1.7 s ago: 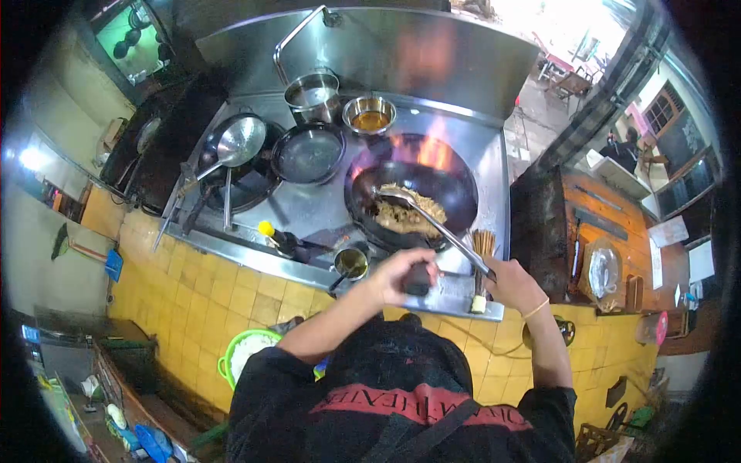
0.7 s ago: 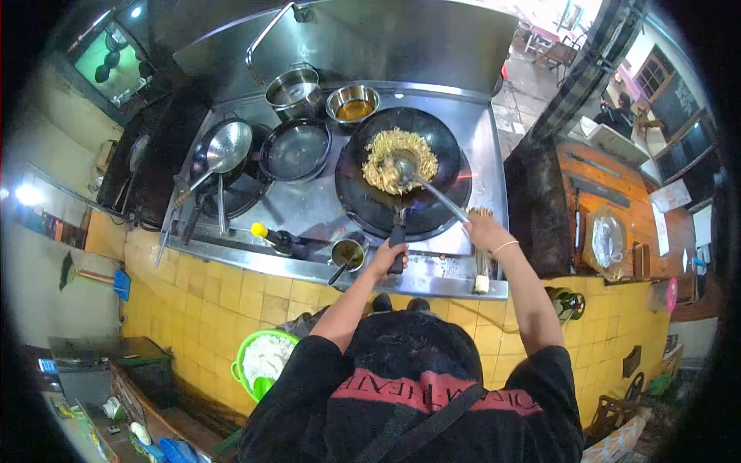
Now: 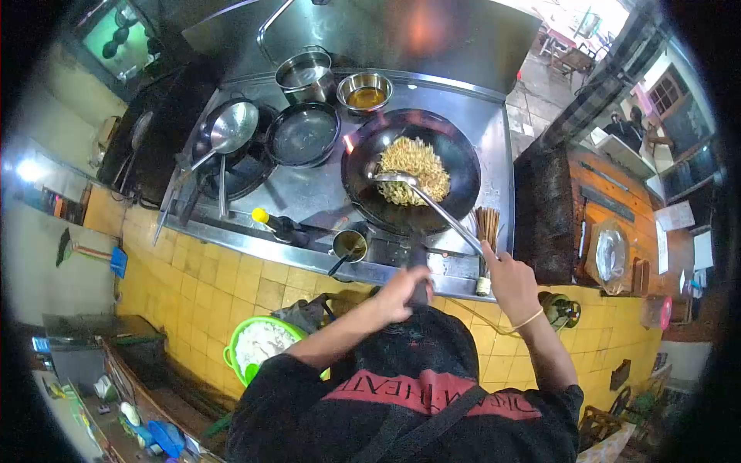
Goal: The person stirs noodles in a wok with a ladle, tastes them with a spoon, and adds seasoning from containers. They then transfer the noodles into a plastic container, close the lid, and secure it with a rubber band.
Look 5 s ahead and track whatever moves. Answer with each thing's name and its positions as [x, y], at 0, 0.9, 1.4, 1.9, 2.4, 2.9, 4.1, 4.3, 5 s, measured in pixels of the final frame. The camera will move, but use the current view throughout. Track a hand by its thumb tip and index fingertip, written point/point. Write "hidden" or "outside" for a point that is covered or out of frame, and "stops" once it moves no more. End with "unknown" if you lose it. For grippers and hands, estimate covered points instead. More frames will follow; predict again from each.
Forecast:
black wok: [411, 174] [416, 150] [402, 169] [404, 177] [407, 169] [419, 154] [610, 235] [652, 249] [659, 261]
long steel ladle: [438, 208] [444, 188] [433, 208] [429, 223] [440, 222] [452, 187] [650, 382] [674, 343] [648, 300]
left hand: [430, 271]/[429, 280] [413, 238]/[409, 240] [426, 242]/[425, 250] [421, 282]/[418, 290] [410, 244]/[408, 251] [408, 243]/[403, 241] [547, 339]/[544, 335] [597, 340]/[596, 333] [633, 331]/[633, 329]
right hand: [498, 268]/[488, 245] [460, 251]/[465, 231] [474, 262]/[473, 242] [464, 293]/[468, 266] [468, 281]/[471, 258] [465, 256]/[473, 232] [608, 425]/[617, 419] [633, 393]/[644, 386] [643, 341]/[649, 330]

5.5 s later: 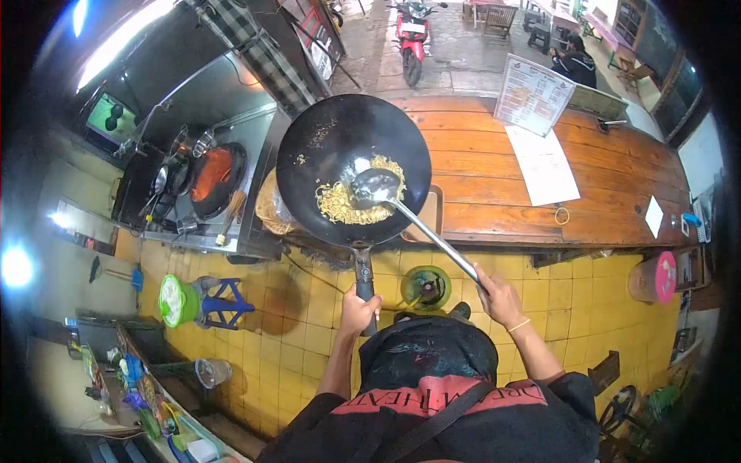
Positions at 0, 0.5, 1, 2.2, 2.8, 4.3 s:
black wok: [353, 171] [347, 179] [362, 183] [352, 172] [363, 169] [361, 168]
long steel ladle: [428, 231] [439, 235] [476, 229] [480, 203] [478, 212] [481, 226]
left hand: [380, 298]/[373, 292] [386, 301]/[379, 299] [416, 299]/[410, 301] [421, 288]/[411, 290] [426, 286]/[415, 288] [419, 292]/[411, 294]
right hand: [479, 286]/[476, 264] [495, 287]/[491, 264] [532, 269]/[525, 247] [531, 251]/[525, 229] [533, 253]/[526, 230] [533, 270]/[528, 252]

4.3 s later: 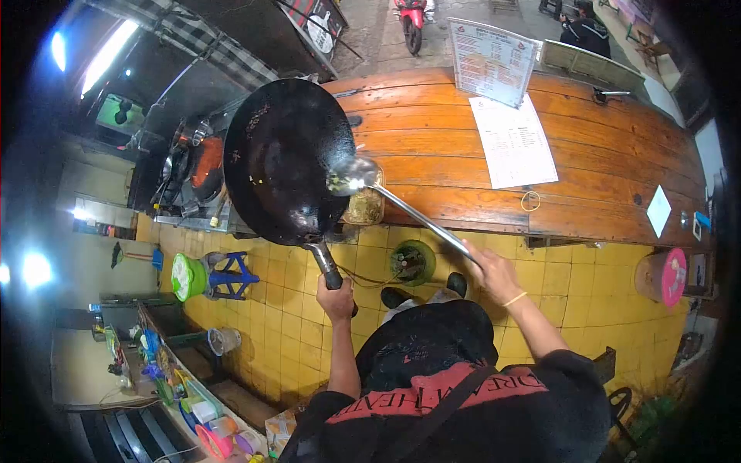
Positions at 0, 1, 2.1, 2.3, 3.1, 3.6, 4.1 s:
black wok: [289, 162] [201, 262] [166, 217] [168, 199] [182, 169] stops
long steel ladle: [415, 213] [349, 258] [190, 209] [186, 202] [194, 171] [194, 169] [188, 179]
left hand: [348, 276]/[339, 278] [258, 336]/[253, 337] [189, 258]/[189, 258] [183, 239]/[184, 240] [190, 203]/[192, 205] [189, 211]/[194, 213] [186, 236]/[192, 237]
right hand: [478, 264]/[468, 244] [363, 306]/[365, 297] [200, 249]/[201, 235] [191, 242]/[193, 228] [196, 196]/[199, 186] [197, 193]/[199, 182] [189, 204]/[192, 194]

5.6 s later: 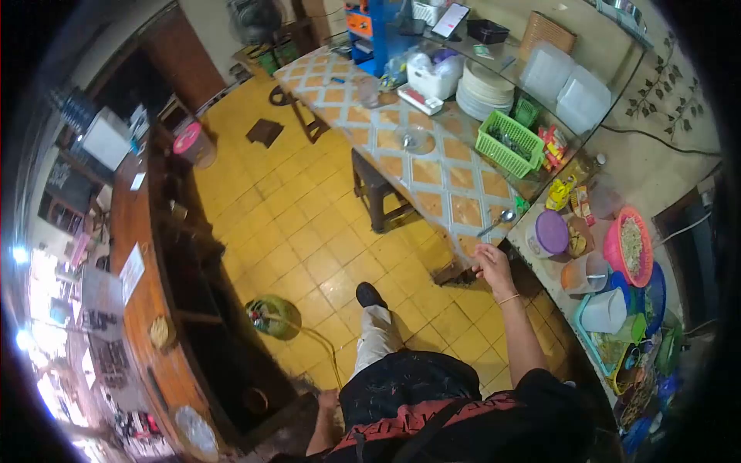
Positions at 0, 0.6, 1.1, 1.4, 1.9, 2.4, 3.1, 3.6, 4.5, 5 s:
clear plastic lid: hidden hidden hidden hidden hidden hidden [332, 93] [226, 253] [164, 333] [161, 333]
left hand: [331, 388]/[335, 387] [310, 232]/[311, 236] [300, 211]/[300, 218] [324, 168]/[322, 173] [321, 177]/[321, 182] [326, 175]/[325, 181] [316, 111]/[328, 123] [220, 270]/[217, 271] [179, 342]/[179, 344] [176, 336]/[177, 340]
right hand: [477, 252]/[474, 249] [507, 69]/[514, 62] [545, 52]/[548, 51] [543, 50]/[545, 49] [556, 57]/[559, 54] [579, 58]/[585, 52] [354, 87]/[350, 84] [239, 223]/[232, 220] [173, 317]/[166, 318] [163, 313]/[156, 317]

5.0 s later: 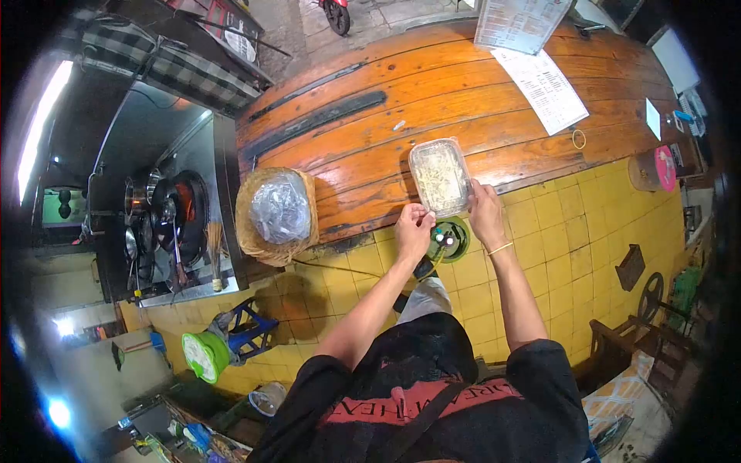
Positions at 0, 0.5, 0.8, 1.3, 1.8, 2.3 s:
left hand: [431, 214]/[425, 209] [424, 197]/[413, 188] [410, 163]/[406, 157] [409, 156]/[410, 155] [438, 139]/[440, 139] [441, 140]/[442, 139]
right hand: [474, 199]/[471, 180] [472, 160]/[472, 150] [454, 138]/[453, 140] stops

